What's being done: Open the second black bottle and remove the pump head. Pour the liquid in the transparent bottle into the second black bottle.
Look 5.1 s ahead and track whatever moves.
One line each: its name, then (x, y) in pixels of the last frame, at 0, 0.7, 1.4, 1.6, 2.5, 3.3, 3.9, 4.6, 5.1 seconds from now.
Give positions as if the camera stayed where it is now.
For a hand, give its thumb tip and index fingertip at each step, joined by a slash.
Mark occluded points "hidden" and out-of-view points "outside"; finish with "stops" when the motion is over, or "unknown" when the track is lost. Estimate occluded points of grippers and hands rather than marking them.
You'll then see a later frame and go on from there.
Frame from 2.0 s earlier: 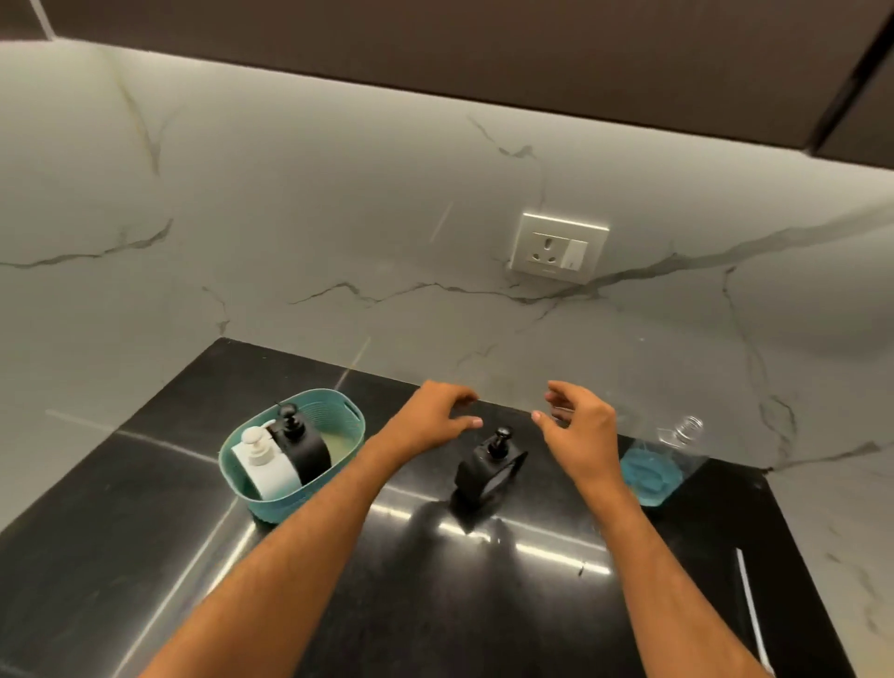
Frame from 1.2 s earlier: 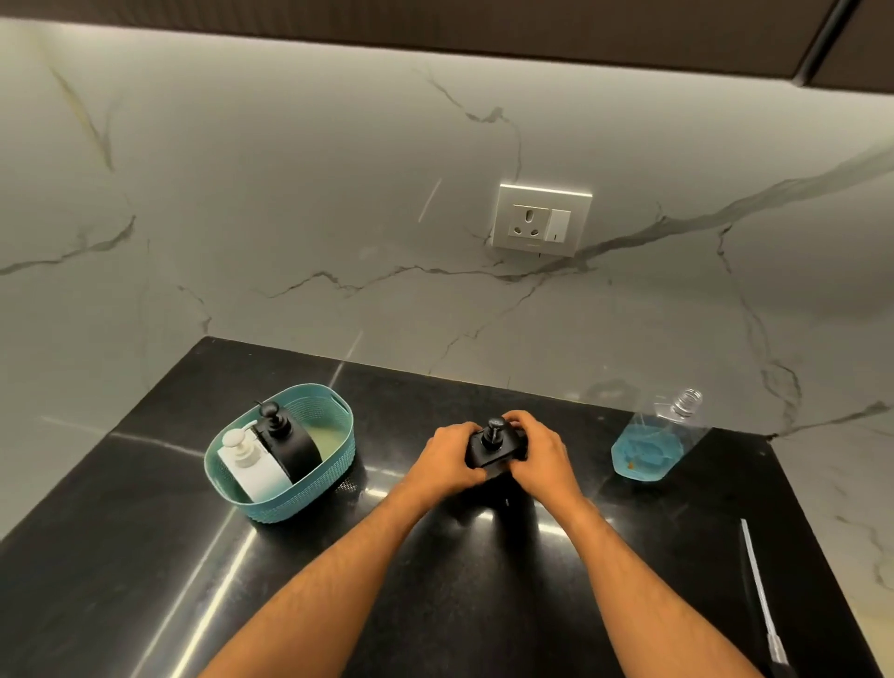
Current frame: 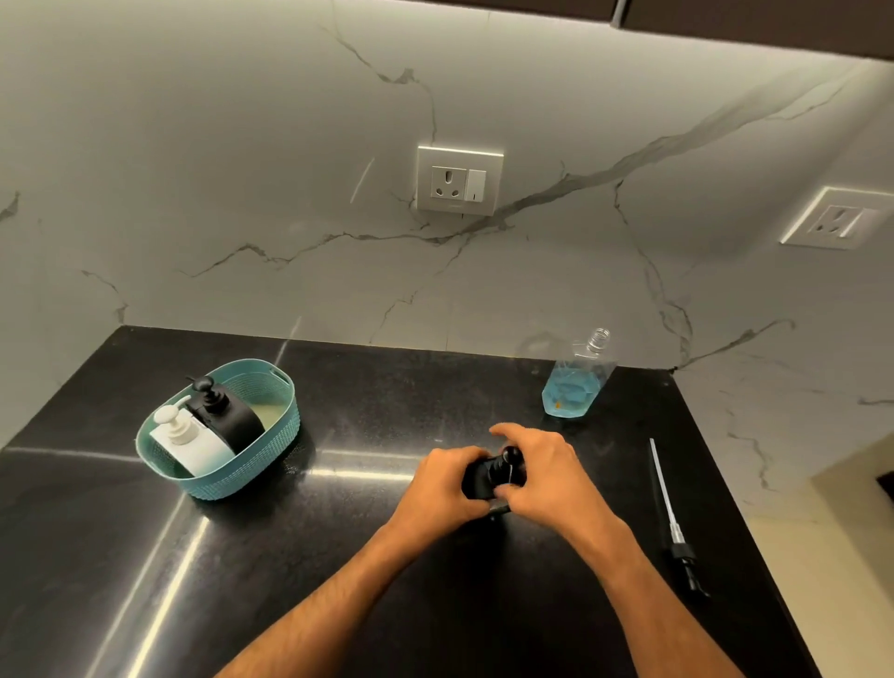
black dispenser bottle: (482, 482) (482, 482) (473, 503) (470, 507) (481, 498) (483, 478) (503, 396) (504, 394) (482, 418)
black pump head with short tube: (506, 464) (505, 463) (485, 474) (480, 475) (575, 496) (548, 547) stops
left hand: (505, 501)/(497, 468) (498, 502)/(493, 474) (500, 514)/(467, 501) (497, 514)/(467, 499) (509, 534)/(467, 501) (512, 511)/(467, 497) (526, 424)/(491, 418) (527, 419)/(489, 416) (508, 442)/(468, 439)
right hand: (494, 491)/(492, 436) (496, 490)/(482, 443) (492, 493)/(482, 448) (472, 496)/(478, 459) (567, 513)/(580, 504) (562, 490)/(580, 470) (584, 394)/(609, 354) (572, 384)/(598, 373) (552, 397)/(575, 361)

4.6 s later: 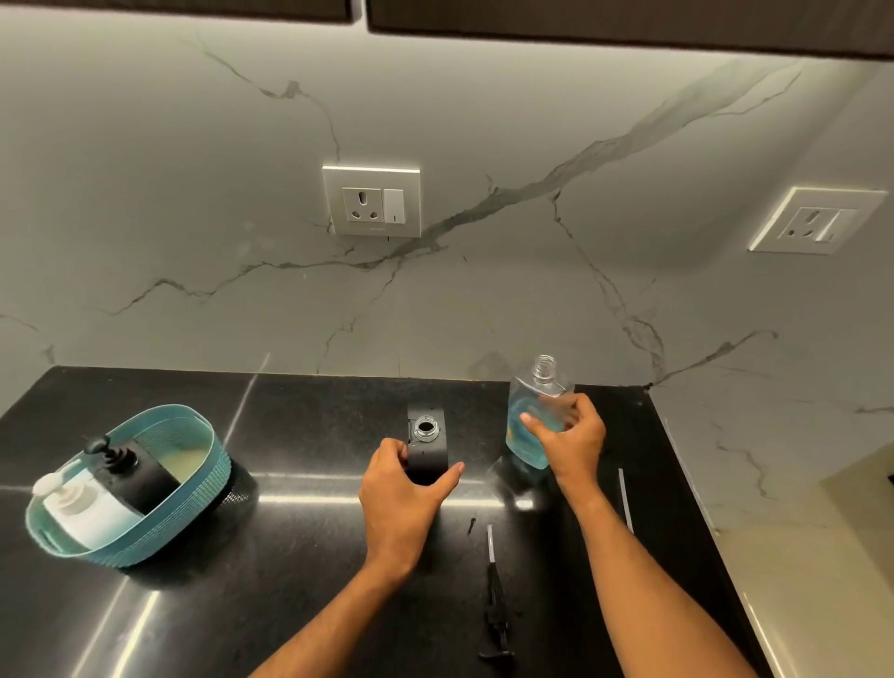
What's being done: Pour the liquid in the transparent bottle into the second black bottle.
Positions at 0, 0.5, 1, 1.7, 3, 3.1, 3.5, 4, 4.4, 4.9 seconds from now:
black dispenser bottle: (427, 446) (392, 481) (355, 515) (362, 533) (368, 530) stops
transparent bottle with blue liquid: (538, 414) (491, 434) (467, 482) (484, 501) (491, 490) stops
left hand: (462, 468)/(419, 466) (427, 506)/(380, 504) (391, 548)/(341, 533) (398, 570)/(346, 552) (403, 565)/(354, 542) stops
right hand: (522, 419)/(550, 405) (479, 448)/(504, 407) (460, 509)/(471, 454) (472, 530)/(471, 472) (478, 524)/(473, 462) (478, 524)/(472, 463) (482, 521)/(469, 460) (477, 521)/(469, 460) (482, 520)/(470, 460) (486, 519)/(473, 460)

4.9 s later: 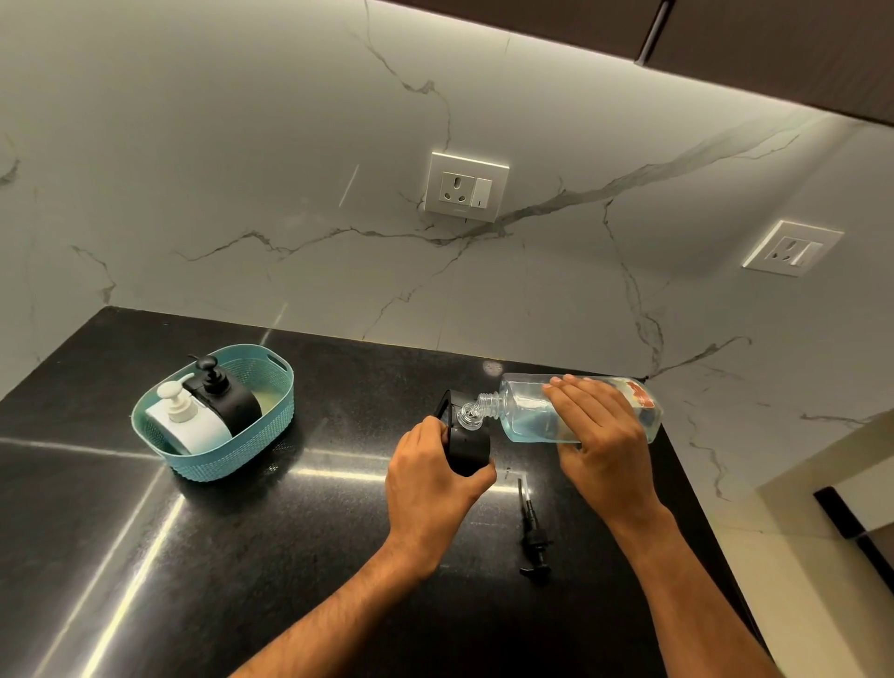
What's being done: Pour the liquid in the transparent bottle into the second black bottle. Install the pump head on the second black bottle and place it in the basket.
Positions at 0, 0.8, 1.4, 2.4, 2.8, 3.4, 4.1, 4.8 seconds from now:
black dispenser bottle: (468, 438) (466, 437) (467, 437) (482, 422) (483, 415) (484, 400) (489, 422) (483, 469)
transparent bottle with blue liquid: (567, 410) (566, 409) (555, 417) (572, 389) (558, 372) (546, 368) stops
left hand: (495, 466)/(457, 445) (492, 464)/(455, 446) (493, 461)/(455, 443) (482, 442)/(463, 414) (468, 427)/(462, 395) (467, 407)/(462, 380) (468, 429)/(465, 396) (460, 479)/(458, 443)
right hand: (557, 438)/(556, 387) (554, 435)/(552, 386) (552, 446)/(552, 394) (561, 405)/(581, 369) (553, 388)/(568, 356) (546, 385)/(560, 353) (537, 472)/(545, 468) (535, 539)/(552, 522)

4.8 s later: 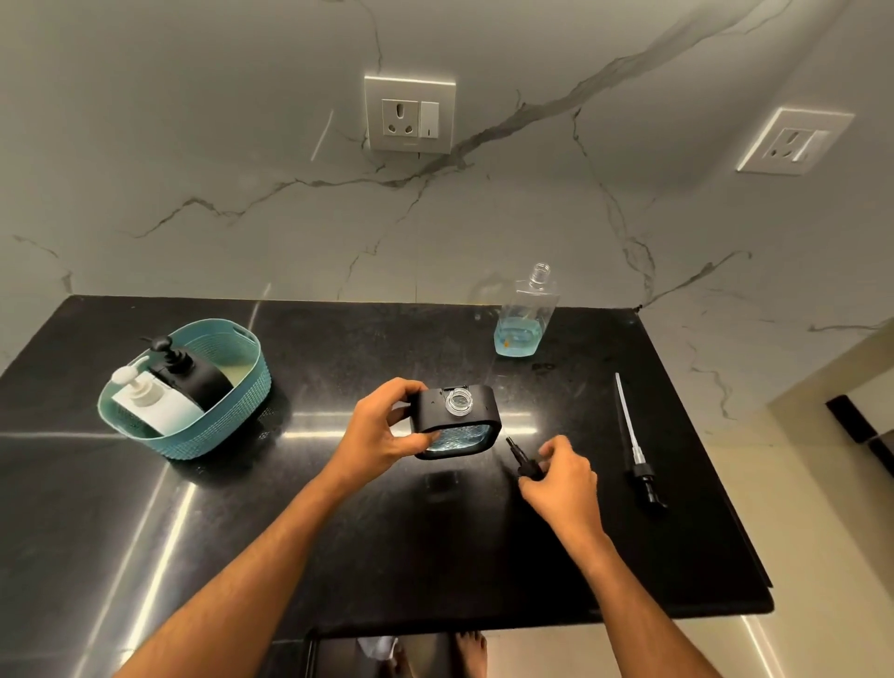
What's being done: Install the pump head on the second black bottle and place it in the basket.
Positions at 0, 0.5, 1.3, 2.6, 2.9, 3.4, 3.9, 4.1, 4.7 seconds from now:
black dispenser bottle: (457, 421) (449, 434) (447, 442) (448, 430) (442, 429) (425, 422) (423, 410) (430, 405) (422, 383)
black pump head with short tube: (529, 467) (545, 385) (478, 407) (474, 393) (469, 391) (453, 383) (451, 372) (455, 364) (445, 359)
left hand: (434, 432)/(428, 397) (428, 445)/(421, 409) (447, 448)/(438, 412) (444, 435)/(433, 398) (439, 432)/(431, 397) (426, 425)/(415, 388) (424, 412)/(413, 375) (431, 407)/(420, 371) (406, 389)/(407, 351)
right hand: (521, 481)/(537, 464) (541, 402)/(554, 372) (459, 429)/(475, 395) (450, 422)/(476, 376) (441, 421)/(469, 378) (435, 409)/(449, 385) (434, 395)/(459, 383) (435, 383)/(463, 378) (452, 404)/(447, 352)

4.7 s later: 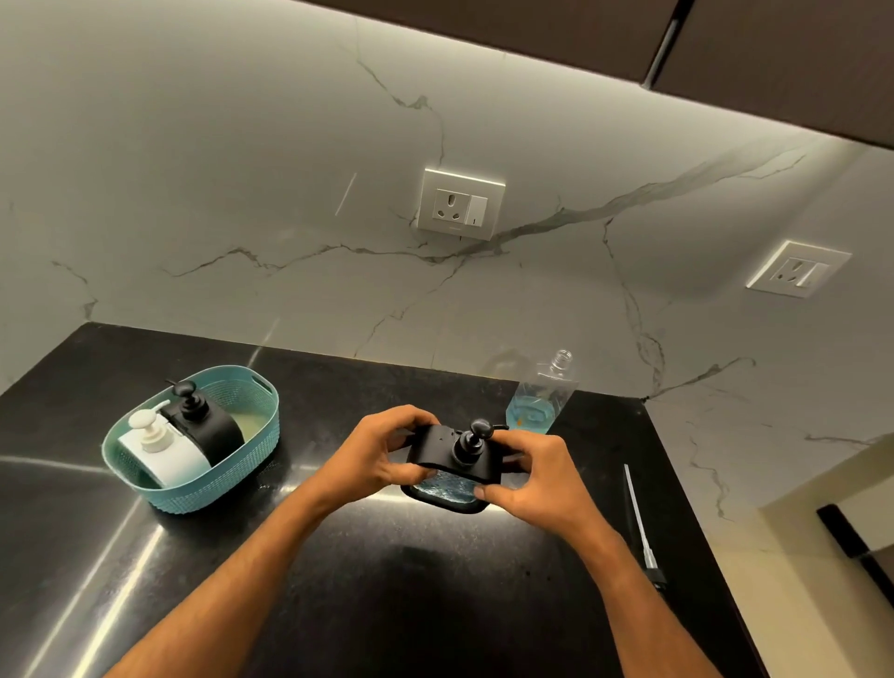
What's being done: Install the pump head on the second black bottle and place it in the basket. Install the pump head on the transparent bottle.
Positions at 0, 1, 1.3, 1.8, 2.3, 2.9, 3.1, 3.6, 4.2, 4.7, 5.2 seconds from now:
black dispenser bottle: (454, 466) (254, 348) (240, 364) (240, 391) (241, 404) stops
black pump head with short tube: (474, 440) (265, 315) (242, 333) (237, 371) (237, 385) (229, 385) stops
black pump head with long white tube: (648, 554) (648, 554) (648, 554) (648, 554) (648, 554) (648, 554) (648, 554) (648, 554) (648, 554) (658, 535) (654, 538)
left hand: (430, 466)/(435, 427) (208, 339)/(254, 301) (188, 356)/(228, 324) (193, 389)/(234, 366) (194, 401)/(240, 378) (216, 374)/(233, 366) (225, 354)/(234, 342) (392, 348)/(393, 328) (544, 408)/(525, 367) (557, 404)/(539, 368) (557, 409)/(542, 373)
right hand: (478, 489)/(476, 433) (245, 365)/(266, 342) (225, 379)/(245, 352) (224, 413)/(252, 386) (228, 423)/(252, 394) (231, 418)/(250, 396) (247, 408)/(261, 387) (394, 391)/(412, 363) (575, 458)/(591, 437) (628, 555)/(657, 537) (630, 565)/(646, 544)

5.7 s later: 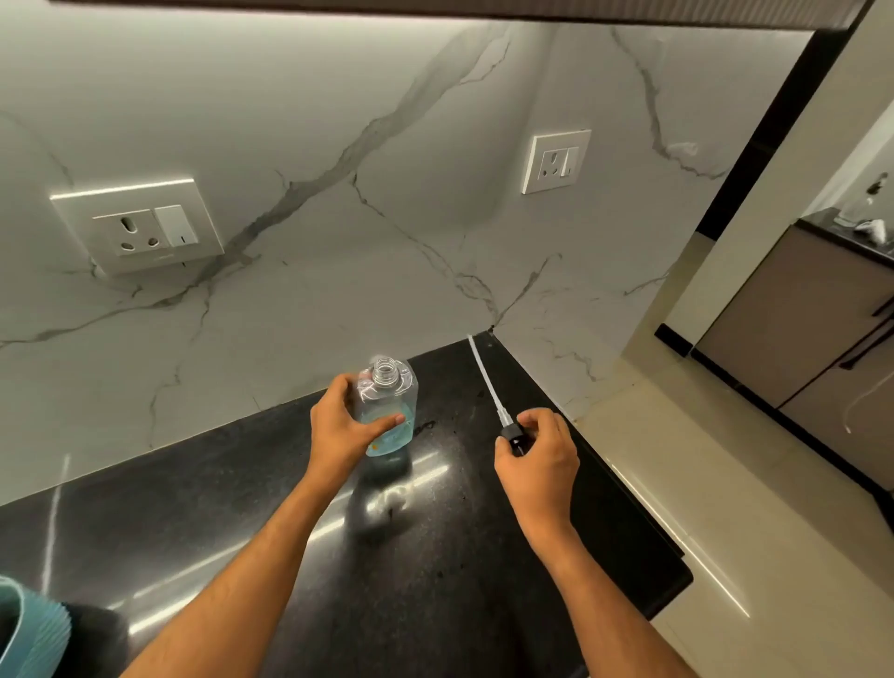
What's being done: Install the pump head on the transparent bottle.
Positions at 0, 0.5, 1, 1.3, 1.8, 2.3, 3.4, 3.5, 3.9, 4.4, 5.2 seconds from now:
transparent bottle with blue liquid: (386, 408) (346, 446) (310, 487) (304, 499) (330, 505) (340, 520) (297, 508) (295, 503) (293, 485) (308, 490) (297, 493)
black pump head with long white tube: (504, 417) (447, 419) (345, 556) (301, 662) (288, 578) (299, 551) (240, 514) (239, 506) (239, 467) (257, 467) (219, 483)
left hand: (400, 420)/(369, 386) (367, 462)/(328, 422) (333, 505)/(286, 468) (325, 516)/(276, 482) (357, 527)/(303, 486) (369, 537)/(316, 496) (324, 509)/(264, 473) (322, 503)/(263, 467) (315, 486)/(259, 452) (331, 489)/(279, 453) (318, 490)/(266, 455)
right hand: (500, 441)/(517, 424) (465, 406)/(479, 380) (401, 431)/(422, 389) (377, 466)/(399, 416) (313, 483)/(331, 385) (311, 499)/(329, 411) (264, 485)/(272, 405) (249, 490)/(266, 408) (248, 470)/(267, 408) (262, 467)/(270, 408) (244, 471)/(259, 408)

